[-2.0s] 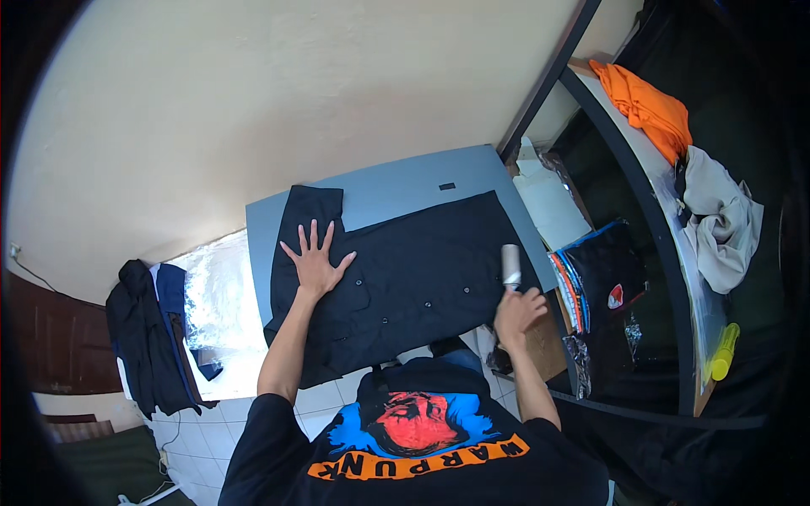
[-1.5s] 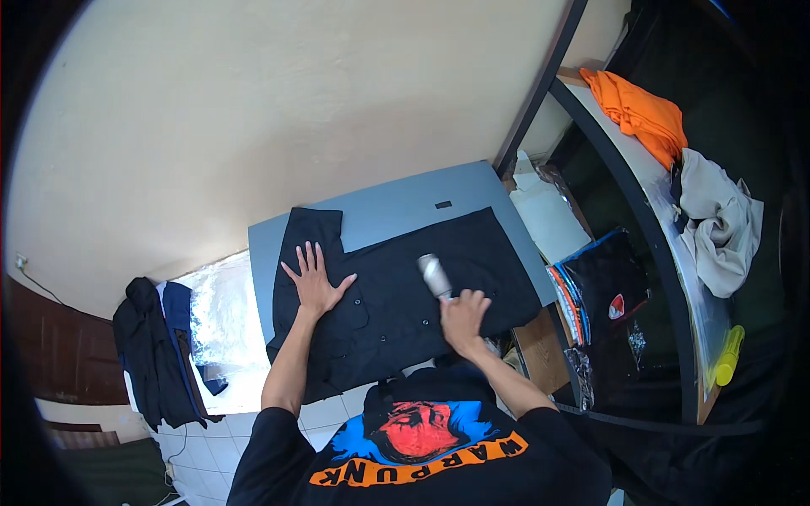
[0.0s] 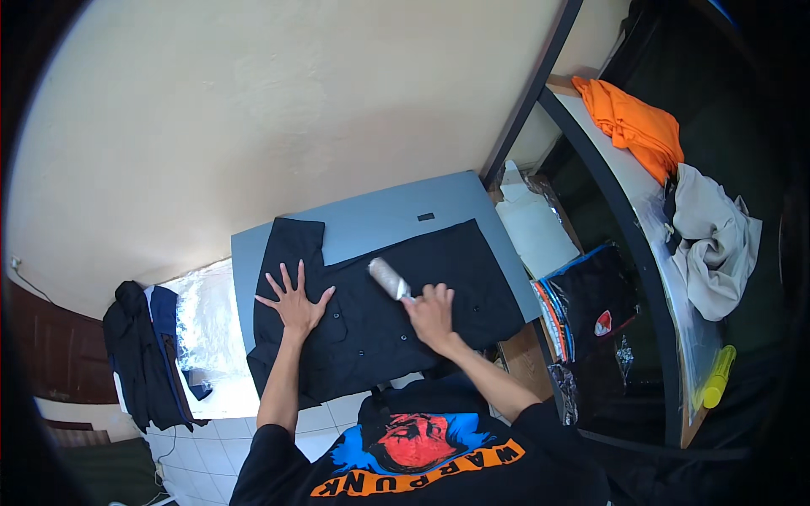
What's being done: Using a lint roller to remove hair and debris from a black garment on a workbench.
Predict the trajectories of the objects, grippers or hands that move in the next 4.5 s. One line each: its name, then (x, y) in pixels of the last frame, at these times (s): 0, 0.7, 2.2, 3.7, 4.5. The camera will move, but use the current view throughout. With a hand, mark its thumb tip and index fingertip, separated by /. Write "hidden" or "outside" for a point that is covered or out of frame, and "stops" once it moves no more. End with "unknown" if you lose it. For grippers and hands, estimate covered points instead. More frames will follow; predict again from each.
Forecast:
white-handled lint roller: (397, 288) (465, 246) (434, 224) (390, 321) (390, 321)
black short-sleeved button-up shirt: (380, 324) (380, 324) (378, 303) (365, 295) (362, 291)
left hand: (331, 293)/(299, 264) (335, 296)/(298, 263) (326, 274)/(295, 245) (291, 332)/(283, 328) (290, 332)/(278, 325)
right hand: (406, 301)/(420, 303) (464, 257)/(477, 269) (441, 239)/(443, 234) (328, 317)/(326, 310) (312, 318)/(307, 315)

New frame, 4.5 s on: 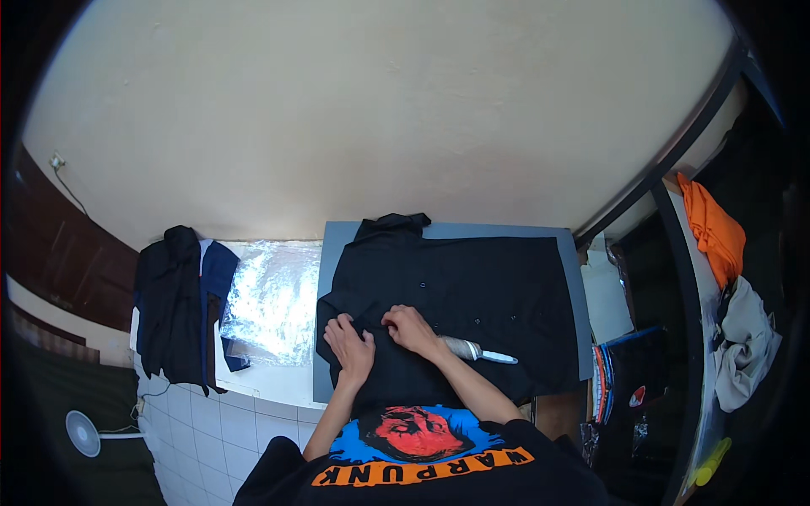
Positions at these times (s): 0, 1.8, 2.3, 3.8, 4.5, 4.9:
left hand: (363, 335)/(354, 325) (383, 320)/(390, 310) (381, 325)/(389, 316) (380, 327)/(382, 316) (380, 329)/(374, 318) (382, 330)/(380, 322)

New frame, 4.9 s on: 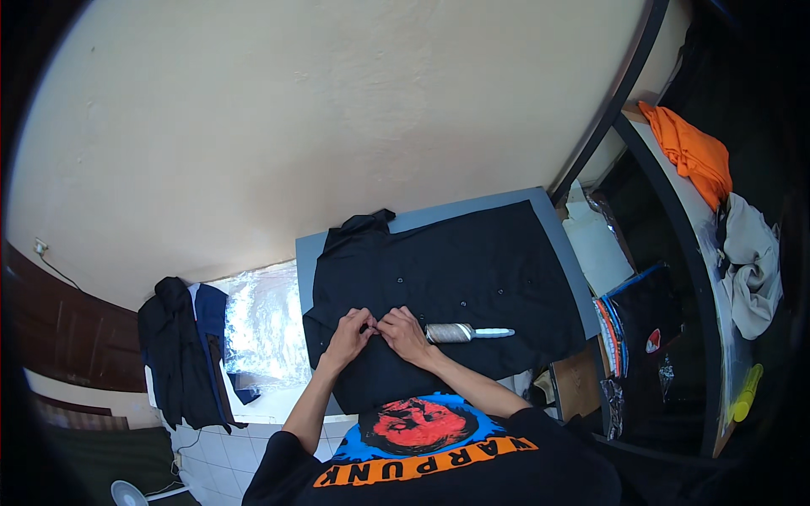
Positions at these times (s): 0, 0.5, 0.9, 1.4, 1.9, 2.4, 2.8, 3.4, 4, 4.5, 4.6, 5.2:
left hand: (372, 332)/(368, 325) (373, 332)/(376, 320) (375, 335)/(381, 317) (376, 335)/(381, 318) (376, 337)/(378, 323) (376, 336)/(373, 331) (371, 343)/(369, 336) (350, 338)/(340, 342) (345, 340)/(338, 332) (342, 343)/(337, 341) (342, 345)/(340, 343) (350, 348)/(346, 344)
right hand: (381, 332)/(381, 328) (384, 333)/(379, 327) (386, 334)/(380, 326) (384, 331)/(382, 328) (384, 333)/(382, 329) (382, 334)/(379, 328) (381, 333)/(377, 327) (376, 336)/(377, 328) (360, 336)/(357, 326) (362, 315)/(357, 309) (362, 315)/(357, 308) (344, 326)/(349, 319)

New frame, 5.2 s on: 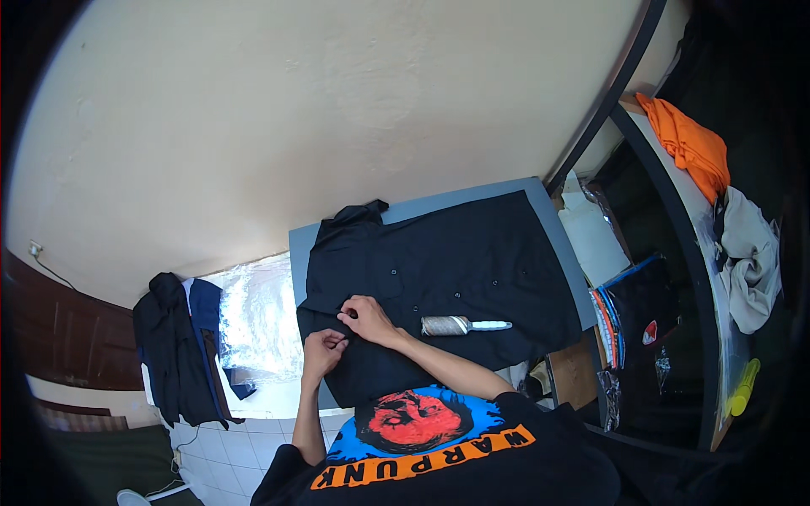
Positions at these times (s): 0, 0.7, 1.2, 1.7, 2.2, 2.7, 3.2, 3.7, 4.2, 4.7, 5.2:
left hand: (345, 341)/(341, 336) (335, 333)/(335, 328) (331, 333)/(332, 328) (335, 332)/(329, 323) (342, 331)/(322, 329) stops
right hand: (339, 318)/(344, 312) (345, 319)/(342, 315) (334, 329)/(343, 325) (342, 325)/(353, 321) (349, 327)/(348, 314) (354, 321)/(350, 311) stops

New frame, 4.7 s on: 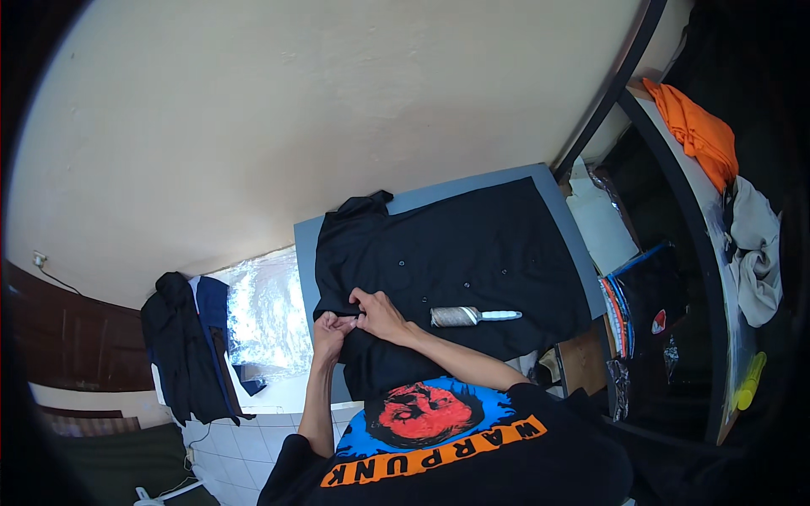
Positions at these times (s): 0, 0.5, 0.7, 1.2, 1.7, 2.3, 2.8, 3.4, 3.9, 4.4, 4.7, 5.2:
left hand: (353, 324)/(335, 323) (352, 323)/(334, 323) (350, 323)/(330, 325) (352, 323)/(345, 314) (354, 323)/(349, 317) (352, 320)/(340, 316) (352, 319)/(337, 316) (350, 317)/(336, 318) (347, 313)/(341, 311) (350, 296)/(347, 311) (354, 303)/(347, 312) (355, 308)/(350, 306)
right hand: (359, 316)/(354, 302) (362, 314)/(358, 304) (360, 317)/(359, 307) (361, 322)/(360, 309) (360, 319)/(358, 306) (362, 319)/(359, 307) (360, 316)/(362, 305) (356, 316)/(359, 300) (356, 317)/(355, 302) (356, 320)/(351, 295) (357, 320)/(356, 281) (355, 317)/(357, 289)

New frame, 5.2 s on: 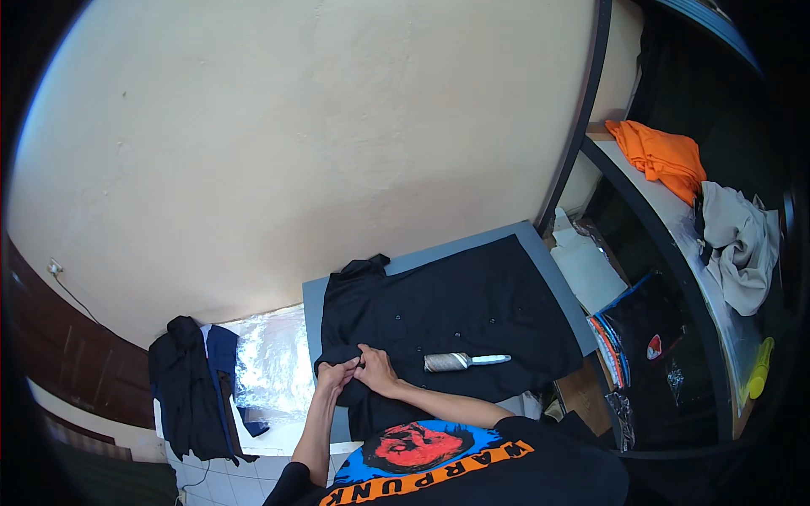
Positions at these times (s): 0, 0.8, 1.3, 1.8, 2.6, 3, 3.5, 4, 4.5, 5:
left hand: (355, 360)/(350, 359) (355, 362)/(350, 371) (353, 365)/(341, 362) (353, 371)/(341, 364) (355, 371)/(331, 361) (356, 370)/(334, 360) (352, 369)/(335, 361) (355, 371)/(338, 358) (352, 359)/(339, 358) (332, 348)/(318, 345)
right hand: (355, 368)/(357, 343) (359, 363)/(360, 362) (361, 362)/(359, 365) (365, 353)/(364, 352) (360, 364)/(363, 363) (365, 364)/(362, 363) (356, 365)/(357, 363) (361, 370)/(363, 367) (359, 368)/(353, 355) (439, 313)/(441, 305)

